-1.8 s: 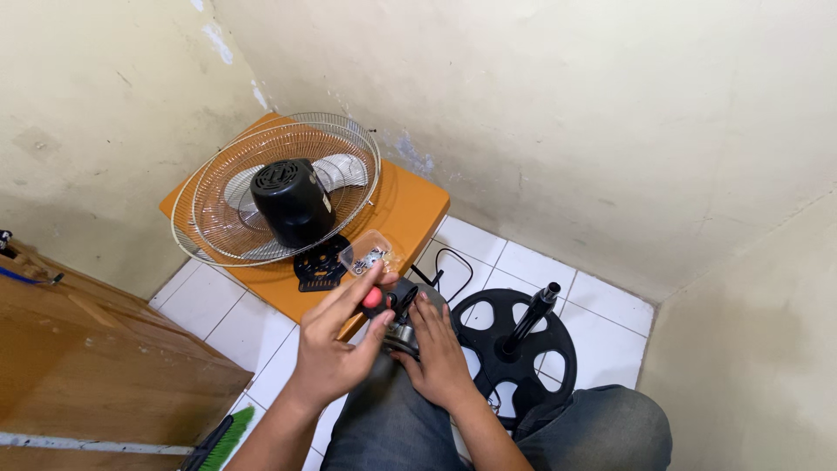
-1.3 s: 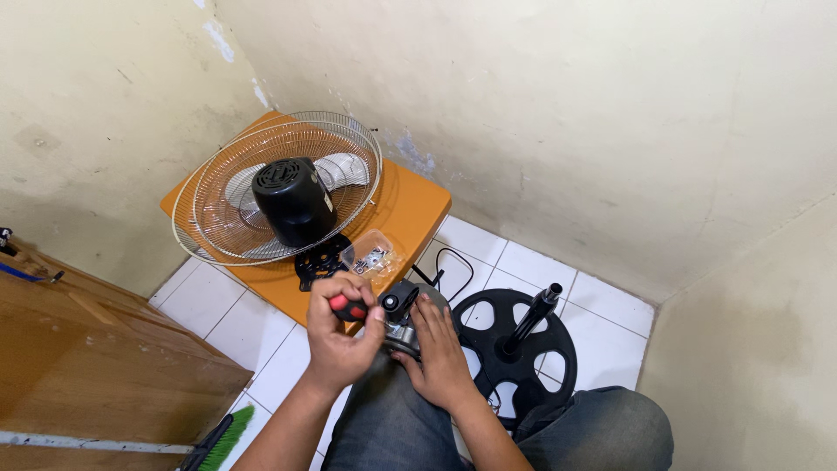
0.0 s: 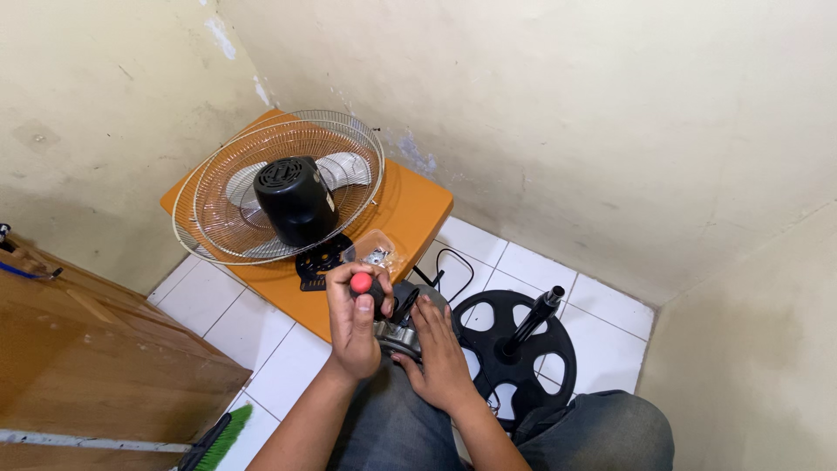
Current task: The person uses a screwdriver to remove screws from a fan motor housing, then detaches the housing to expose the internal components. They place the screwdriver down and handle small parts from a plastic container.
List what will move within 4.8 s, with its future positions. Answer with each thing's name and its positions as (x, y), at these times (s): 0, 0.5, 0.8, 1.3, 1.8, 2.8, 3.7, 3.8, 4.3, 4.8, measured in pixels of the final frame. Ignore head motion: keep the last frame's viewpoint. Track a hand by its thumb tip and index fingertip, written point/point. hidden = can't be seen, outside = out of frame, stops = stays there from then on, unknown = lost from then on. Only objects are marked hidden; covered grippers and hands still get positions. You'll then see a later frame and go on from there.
red and black screwdriver: (371, 294) (360, 301) (370, 313) (374, 301) (368, 300) (369, 305) (358, 305) (361, 302) (368, 302) (376, 309)
left hand: (367, 297)/(368, 273) (354, 297)/(360, 281) (364, 313)/(377, 298) (366, 300)/(375, 284) (359, 296)/(377, 282) (365, 306)/(371, 283) (357, 304)/(360, 287) (363, 300)/(364, 284) (383, 303)/(380, 287) (391, 309)/(392, 293)

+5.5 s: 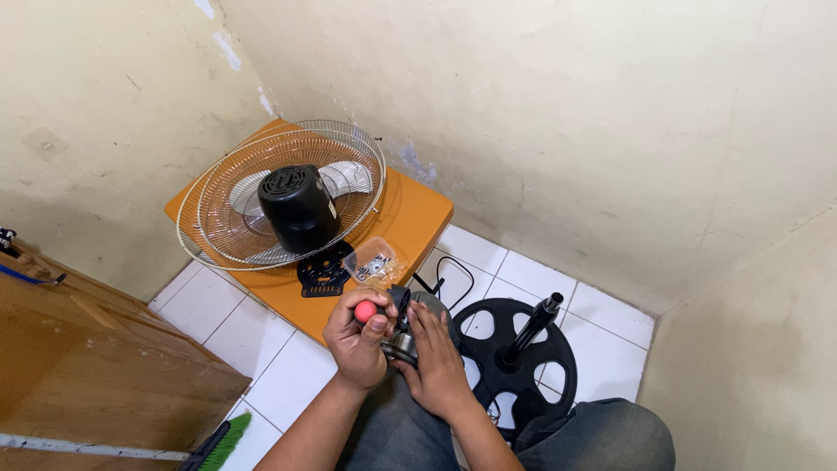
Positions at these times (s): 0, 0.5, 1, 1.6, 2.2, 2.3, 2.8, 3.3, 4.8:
red and black screwdriver: (371, 315) (362, 312) (368, 316) (352, 323) (344, 299) (341, 310) (389, 287) (361, 290) (374, 295)
left hand: (381, 318)/(383, 301) (364, 312)/(371, 298) (371, 318)/(377, 302) (344, 321)/(359, 314) (364, 285)/(360, 291) (368, 295)/(362, 306) (393, 289)/(388, 268) (370, 284)/(370, 273) (398, 296)/(393, 282)

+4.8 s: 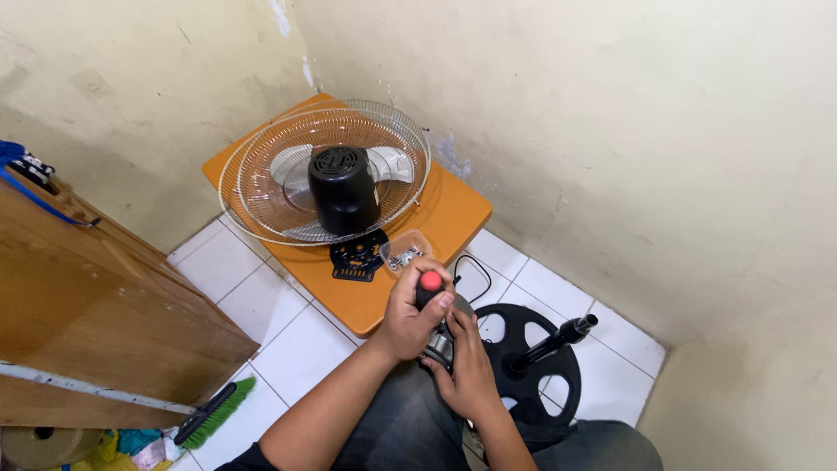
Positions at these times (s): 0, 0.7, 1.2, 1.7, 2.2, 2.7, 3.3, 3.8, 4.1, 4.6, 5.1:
red and black screwdriver: (430, 293) (426, 302) (364, 292) (376, 298) (372, 271) (370, 272) (376, 290) stops
metal fan motor: (439, 344) (444, 344) (436, 335) (439, 335) (440, 335) (437, 336) (440, 334) (456, 336) (473, 352) (531, 377) (547, 371)
left hand: (450, 297)/(444, 281) (436, 315)/(440, 273) (328, 270)/(340, 265) (375, 276)/(363, 271) (391, 269)/(369, 253) (388, 277)/(359, 252) (367, 298)/(352, 288) (426, 343)/(420, 306) (458, 380)/(457, 322) (461, 387)/(491, 341) (526, 415)/(516, 342)
right hand: (424, 360)/(450, 312) (432, 360)/(458, 311) (433, 361)/(465, 314) (434, 362)/(465, 315) (433, 367)/(460, 320) (431, 367)/(463, 321) (434, 367)/(472, 315) (443, 372)/(482, 316) (463, 382)/(493, 336) (533, 393)/(551, 351) (560, 381)/(574, 355)

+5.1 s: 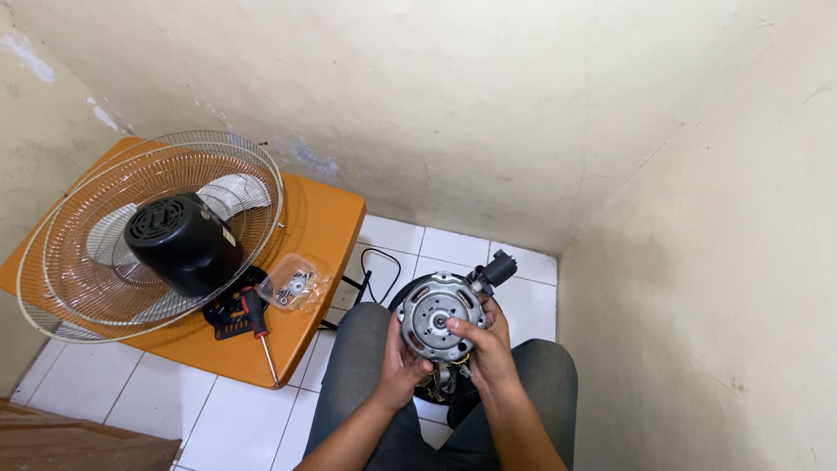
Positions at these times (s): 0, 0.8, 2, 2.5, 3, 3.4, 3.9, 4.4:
metal fan motor: (441, 318) (438, 307) (438, 291) (464, 271) (487, 260) (493, 259) (494, 258) (496, 249)
left hand: (431, 366)/(410, 303) (444, 333)/(410, 280) (424, 299)/(458, 255) (446, 269)/(491, 239) (461, 256)/(506, 238) (458, 263)/(505, 235) (471, 278)/(495, 234) (473, 269)/(490, 224)
right hand: (451, 322)/(460, 293) (459, 315)/(449, 297) (468, 279)/(439, 282) (494, 263)/(462, 264) (512, 254)/(461, 257) (510, 253)/(465, 257) (510, 244)/(471, 265) (543, 244)/(506, 245)

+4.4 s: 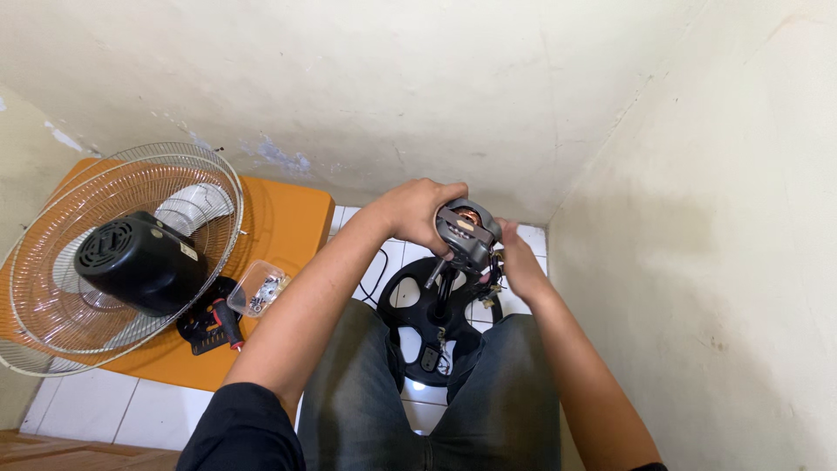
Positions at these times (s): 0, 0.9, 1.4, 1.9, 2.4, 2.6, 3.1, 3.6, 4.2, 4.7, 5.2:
left hand: (444, 256)/(457, 208) (447, 250)/(453, 203) (450, 253)/(453, 203) (453, 263)/(451, 214) (449, 262)/(450, 193) (439, 262)/(412, 230) (440, 277)/(431, 287) (443, 267)/(438, 281) (463, 282)/(449, 294) (417, 269)/(413, 266) (474, 210)/(474, 203)
right hand: (513, 223)/(480, 227) (450, 250)/(473, 214) (457, 254)/(478, 213) (456, 265)/(479, 221) (452, 267)/(475, 213) (454, 269)/(475, 217) (455, 265)/(472, 210) (455, 265)/(474, 212) (457, 257)/(455, 206) (452, 255)/(454, 205) (460, 261)/(473, 205)

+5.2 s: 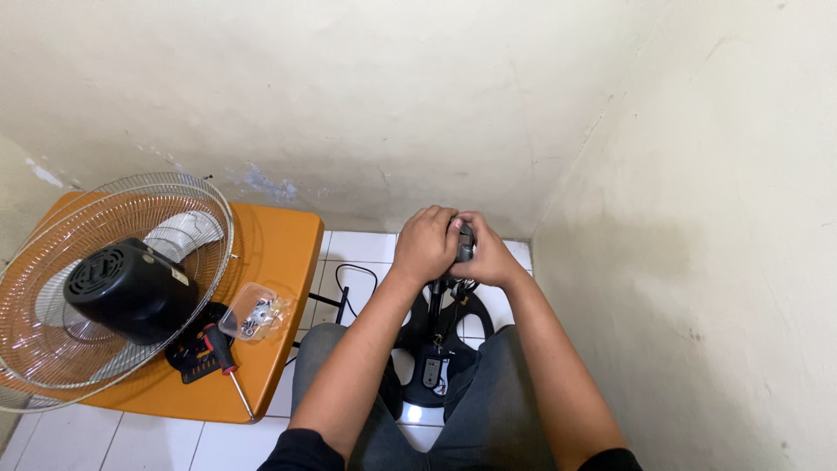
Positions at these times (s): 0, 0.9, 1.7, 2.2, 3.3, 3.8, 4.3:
metal fan motor: (459, 243) (455, 247) (435, 246) (437, 242) (438, 242) (440, 249) (440, 252)
left hand: (457, 220)/(457, 214) (448, 224)/(452, 221) (438, 218)/(441, 214) (446, 271)/(431, 220) (450, 268)/(425, 221) (451, 276)/(424, 228) (449, 279)/(416, 231)
right hand: (448, 269)/(456, 217) (490, 248)/(489, 214) (451, 209)/(452, 217) (459, 204)/(456, 217) (460, 202)/(448, 212) (458, 208)/(446, 221) (453, 214)/(443, 223)

